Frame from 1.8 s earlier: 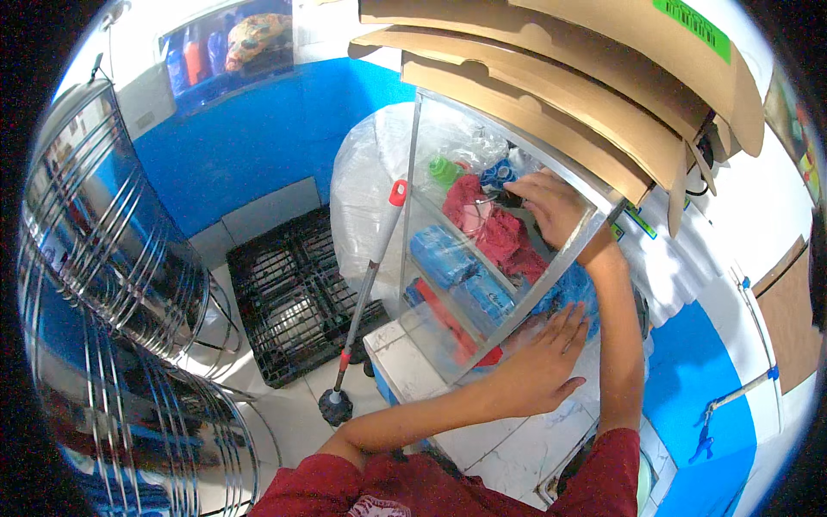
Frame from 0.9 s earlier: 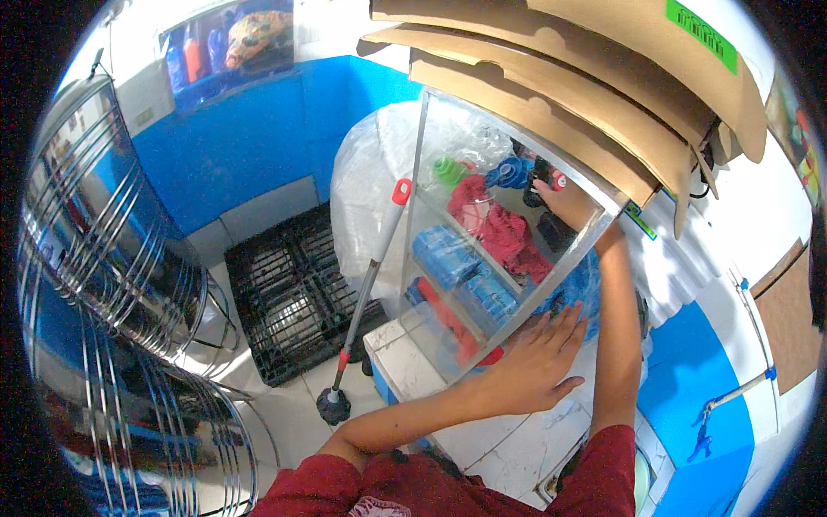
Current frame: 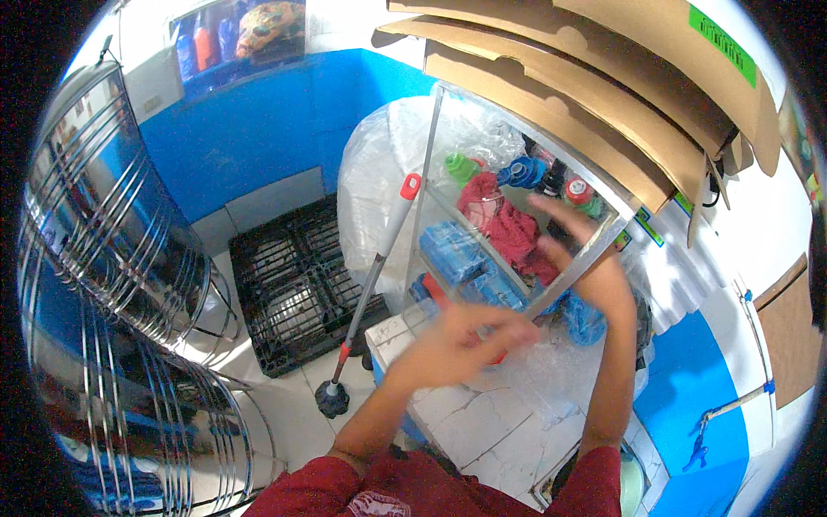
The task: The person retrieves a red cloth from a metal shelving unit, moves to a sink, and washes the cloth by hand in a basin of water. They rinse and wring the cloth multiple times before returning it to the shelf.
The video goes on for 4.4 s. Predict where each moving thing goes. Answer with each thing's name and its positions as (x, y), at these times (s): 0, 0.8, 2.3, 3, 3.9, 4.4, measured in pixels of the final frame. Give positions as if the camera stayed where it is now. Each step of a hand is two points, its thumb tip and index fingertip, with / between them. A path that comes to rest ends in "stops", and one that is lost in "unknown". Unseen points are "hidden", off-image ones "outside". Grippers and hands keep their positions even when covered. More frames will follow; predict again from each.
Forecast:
red cloth: (504, 225) (486, 204) (482, 196) (491, 212) (521, 226) (513, 230)
left hand: (517, 342)/(525, 332) (486, 275)/(451, 222) (478, 257)/(446, 208) (478, 262)/(449, 216) (485, 222)/(445, 166) (470, 221)/(435, 176)
right hand: (539, 248)/(539, 200) (511, 223)/(484, 190) (476, 208)/(465, 172) (487, 215)/(464, 181) (505, 214)/(506, 187) (505, 231)/(497, 191)

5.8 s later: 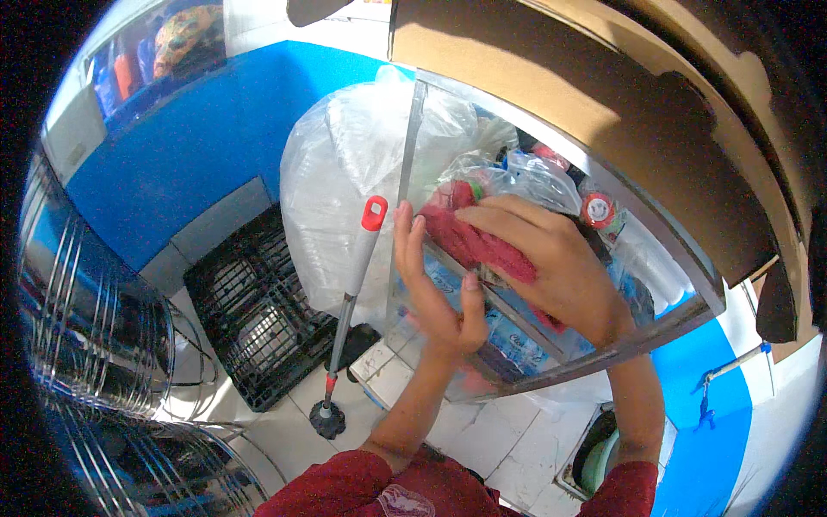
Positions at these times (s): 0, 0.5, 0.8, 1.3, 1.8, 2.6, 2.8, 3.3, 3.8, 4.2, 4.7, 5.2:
red cloth: (478, 246) (532, 275) (569, 306) (568, 304) (573, 220) (513, 247) (531, 264) (623, 282) (580, 399) (503, 418) (512, 425) (512, 425)
clear plastic bag of blue items: hidden hidden hidden hidden hidden hidden hidden hidden (604, 304) (604, 304) (604, 304) (598, 288)
right hand: (497, 268)/(473, 219) (550, 311)/(533, 265) (587, 347)/(585, 302) (585, 339)/(576, 290) (573, 234)/(590, 194) (533, 273)/(512, 230) (550, 291)/(533, 248) (671, 277)/(662, 243) (592, 401)/(594, 370) (502, 426)/(511, 408) (585, 360)/(610, 334) (582, 329)/(604, 303)

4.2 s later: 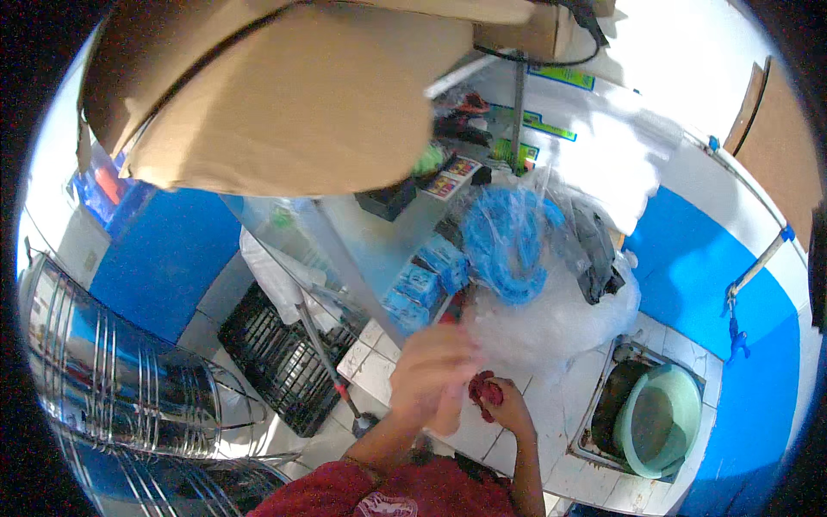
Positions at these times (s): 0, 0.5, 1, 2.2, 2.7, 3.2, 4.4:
clear plastic bag of blue items: (508, 240) (508, 240) (507, 229) (515, 243) (511, 253) (521, 212) (339, 216)
left hand: (452, 378)/(453, 354) (490, 336)/(476, 303) (487, 341)/(465, 297) (518, 294)/(489, 273) (531, 305)/(498, 267) (493, 365)/(459, 307) (339, 334)/(352, 326)
right hand: (481, 399)/(489, 379) (515, 312)/(528, 275) (514, 278)/(529, 243) (540, 212)/(547, 190) (543, 286)/(548, 228) (527, 255)/(561, 188) (310, 189)/(277, 169)

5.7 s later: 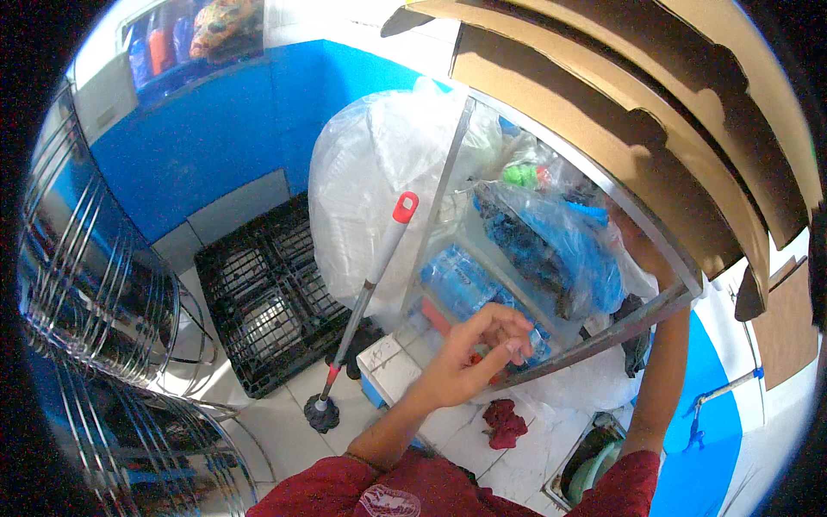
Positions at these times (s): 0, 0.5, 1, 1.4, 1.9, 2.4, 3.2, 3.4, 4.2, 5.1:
clear plastic bag of blue items: (553, 246) (539, 236) (542, 204) (529, 214) (531, 227) (536, 208) (534, 224) (532, 219) (542, 227) (545, 229)
right hand: (589, 196)/(599, 154) (569, 294)/(572, 212) (601, 230)/(593, 188) (562, 250)/(540, 230) (564, 270)/(556, 202) (541, 250)/(517, 213) (524, 239)/(496, 221) (502, 247)/(479, 227) (567, 200)/(543, 171) (587, 205)/(593, 177)

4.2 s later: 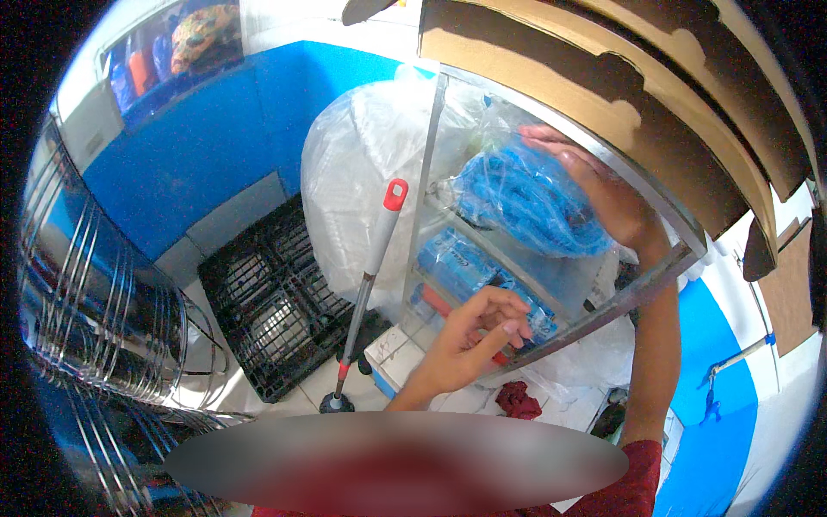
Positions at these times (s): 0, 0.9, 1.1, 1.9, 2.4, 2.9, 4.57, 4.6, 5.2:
red cloth: (518, 401) (518, 401) (518, 401) (521, 397) (640, 375) (605, 241) (522, 194) (530, 192) (549, 231)
left hand: (513, 326)/(522, 308) (519, 327)/(530, 311) (514, 325)/(524, 310) (482, 301)/(488, 298) (462, 279)/(469, 276) (524, 288)/(492, 218) unknown
right hand: (556, 169)/(528, 142) (579, 174)/(582, 144) (613, 194)/(624, 173) (513, 413)/(527, 395) (643, 389)/(648, 356) (615, 233)/(615, 195) (531, 193)/(532, 150) (544, 190)/(547, 149) (561, 236)/(560, 186)

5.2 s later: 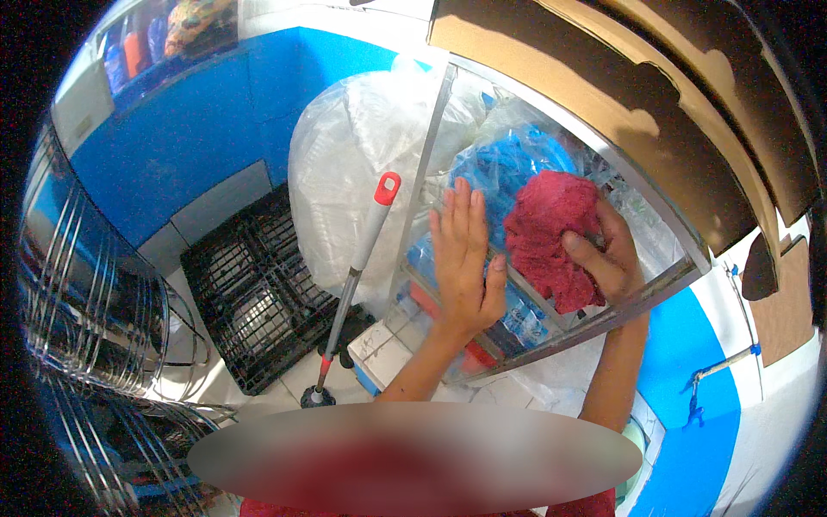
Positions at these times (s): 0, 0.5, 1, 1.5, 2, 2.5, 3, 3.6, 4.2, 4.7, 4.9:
red cloth: (554, 238) (567, 262) (627, 291) (595, 385) (565, 370) (564, 391) (562, 417) (564, 419) (623, 365) (577, 284) (574, 339)
plastic-wrapped green and red roll: (625, 243) (625, 243) (625, 243) (625, 243) (625, 243) (607, 361) (617, 197) (594, 180) (613, 208) stops
left hand: (501, 252)/(473, 191) (498, 253)/(469, 190) (498, 251)/(471, 189) (491, 338)/(496, 306) (550, 362)/(571, 341) (571, 350)/(577, 325) (609, 205)/(621, 186) (577, 214)/(575, 178) (642, 387)/(670, 350) (527, 375)/(537, 362) (517, 371)/(528, 363)
right hand: (561, 242)/(561, 190) (585, 276)/(569, 222) (659, 297)/(650, 262) (621, 392)/(622, 366) (585, 371)/(588, 352) (582, 389)/(581, 365) (581, 412)/(574, 384) (583, 412)/(574, 387) (608, 378)/(629, 335) (578, 308)/(567, 289) (587, 361)/(582, 331)

